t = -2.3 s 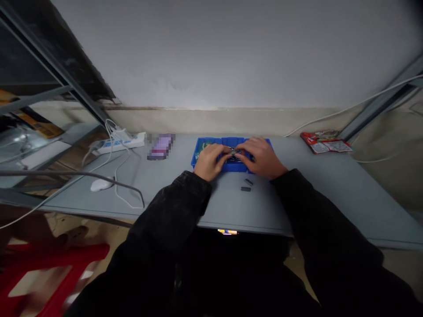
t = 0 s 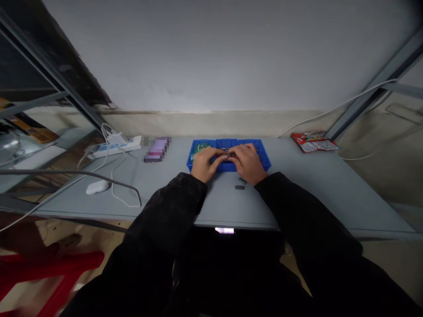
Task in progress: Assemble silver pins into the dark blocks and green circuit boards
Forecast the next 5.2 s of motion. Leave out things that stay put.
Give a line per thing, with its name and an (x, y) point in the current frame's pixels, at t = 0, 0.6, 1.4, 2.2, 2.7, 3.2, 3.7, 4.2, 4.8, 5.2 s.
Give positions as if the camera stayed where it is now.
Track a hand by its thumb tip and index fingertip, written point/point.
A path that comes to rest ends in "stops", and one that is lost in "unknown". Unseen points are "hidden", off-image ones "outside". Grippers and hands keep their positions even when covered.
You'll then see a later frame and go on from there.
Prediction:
small dark block: (227, 155) (227, 155) (227, 154) (264, 144) hidden hidden hidden hidden hidden hidden
small dark block: (239, 187) (239, 187) (239, 187) (239, 187) (240, 186) (240, 186) (236, 168) (227, 158) stops
left hand: (227, 156)/(226, 154) (227, 157)/(226, 155) (226, 156)/(226, 154) (239, 191)/(233, 186) (236, 188)/(236, 184) (238, 187)/(237, 184) (233, 170)/(234, 166) (227, 162)/(227, 157) stops
right hand: (228, 156)/(228, 157) (230, 156)/(226, 156) (231, 152)/(228, 155) (260, 142)/(258, 145) (252, 145)/(249, 149) (253, 142)/(251, 150) (241, 149)/(240, 156) (229, 160)/(227, 159) (228, 159)/(226, 153) (230, 156)/(227, 157)

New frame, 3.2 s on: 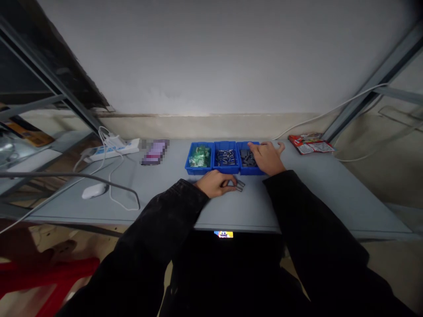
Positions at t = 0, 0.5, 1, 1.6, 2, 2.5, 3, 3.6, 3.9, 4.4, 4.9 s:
small dark block: (239, 188) (234, 171) (225, 161) (225, 157) (227, 158) (225, 159) (223, 158) (225, 159) (224, 159) (244, 143) (257, 152)
left hand: (237, 190)/(236, 186) (232, 172)/(233, 169) (225, 164)/(226, 160) (223, 161)/(223, 156) (225, 163)/(225, 158) (226, 164)/(226, 158) (225, 161)/(223, 157) (224, 161)/(223, 158) (224, 161)/(223, 159) (228, 167)/(228, 165) (240, 187)/(243, 181)
right hand: (251, 145)/(250, 153) (239, 152)/(238, 159) (228, 163)/(226, 162) (226, 162)/(225, 156) (229, 159)/(225, 160) (228, 158)/(228, 165) (228, 160)/(224, 160) (227, 161)/(224, 159) (227, 161)/(223, 159) (246, 145)/(242, 146) (253, 148)/(257, 150)

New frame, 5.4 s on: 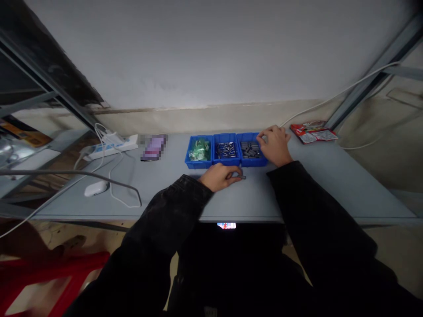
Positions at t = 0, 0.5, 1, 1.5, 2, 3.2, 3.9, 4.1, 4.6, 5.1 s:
small dark block: (242, 177) (241, 178) (241, 178) (240, 179) (240, 173) (227, 154) (225, 152) (226, 152) (257, 137) hidden
left hand: (242, 180)/(241, 176) (240, 179)/(240, 176) (241, 180)/(240, 177) (241, 179)/(240, 177) (240, 174)/(240, 172) (226, 155)/(224, 152) (225, 154)/(224, 152) (225, 154)/(224, 152) (229, 159)/(229, 156) (229, 159)/(229, 159)
right hand: (260, 139)/(258, 140) (256, 135)/(250, 139) (257, 134)/(254, 138) (251, 139)/(251, 144) (251, 135)/(250, 140) (229, 151)/(227, 155) (227, 152)/(226, 154) (227, 153)/(226, 153) (255, 136)/(254, 138) (250, 147)/(245, 150)

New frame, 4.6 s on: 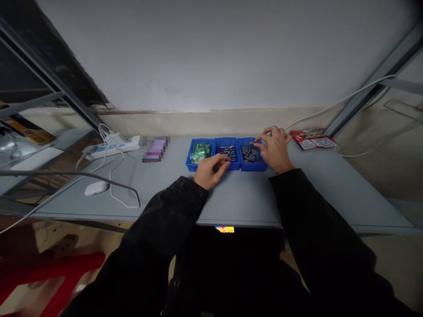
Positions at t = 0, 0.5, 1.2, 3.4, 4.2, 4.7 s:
blue plastic bin: (200, 153) (200, 153) (200, 153) hidden (190, 178) (194, 174)
pile of green plastic bags: (200, 152) (200, 152) (200, 152) hidden (215, 188) (222, 189)
right hand: (256, 141)/(254, 143) (250, 152)/(245, 154) (244, 154)/(244, 157) (254, 137)/(250, 138) (200, 215)/(197, 186) (198, 217)/(194, 206)

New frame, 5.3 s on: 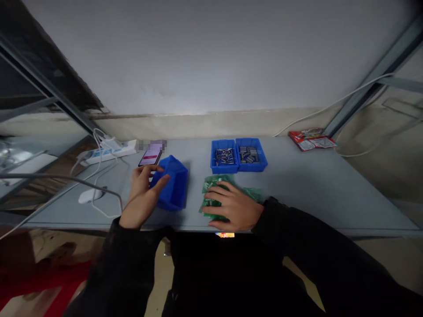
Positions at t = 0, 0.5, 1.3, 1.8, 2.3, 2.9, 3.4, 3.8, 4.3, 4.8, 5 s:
blue plastic bin: (170, 184) (189, 166) (198, 155) stops
pile of green plastic bags: (223, 199) (222, 201) (224, 201) (224, 201) (224, 201) (224, 188) (220, 188) stops
small green bag of parts: hidden hidden hidden hidden hidden hidden (248, 141) (218, 153) (224, 156) (221, 155) (221, 155)
left hand: (168, 176)/(163, 172) (182, 160)/(179, 156) (206, 171)/(207, 156) (214, 168)/(217, 167) (214, 198)/(213, 165) (230, 207)/(234, 187) (203, 129)/(206, 122) (213, 149)/(216, 145) (217, 157)/(220, 155) (222, 159)/(219, 156) (220, 159)/(219, 157)
right hand: (209, 226)/(203, 213) (217, 226)/(210, 210) (236, 170)/(233, 165) (238, 166)/(232, 165) (255, 190)/(249, 169) (245, 195)/(241, 187) (257, 140)/(256, 143) (223, 150)/(221, 149) (228, 148)/(225, 147) (221, 157)/(223, 159) (221, 158)/(223, 156)

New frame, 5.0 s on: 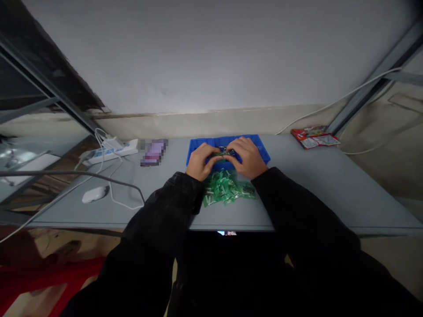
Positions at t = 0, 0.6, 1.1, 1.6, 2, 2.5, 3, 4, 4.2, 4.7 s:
small green bag of parts: (223, 154) (222, 157) (225, 155) (219, 150) (198, 136) (204, 152) (204, 152) (204, 152) (204, 152) hidden
small green bag of parts: hidden hidden hidden hidden (246, 191) (246, 191) (246, 191) (267, 193) (265, 169) (221, 143)
left hand: (223, 157)/(221, 156) (222, 155)/(222, 158) (224, 159)/(222, 146) (223, 157)/(219, 144) (196, 141)/(192, 130) (194, 151)/(198, 148) (191, 148)/(191, 143) (172, 176)/(175, 159) (169, 151)/(169, 136) (214, 147)/(218, 140)
right hand: (224, 156)/(226, 155) (223, 158)/(225, 158) (228, 151)/(228, 152) (223, 157)/(231, 162) (228, 149)/(231, 156) (225, 155)/(227, 160) (228, 168)/(235, 173) (269, 196)/(264, 195) (268, 174)/(266, 173) (226, 143)/(226, 129)

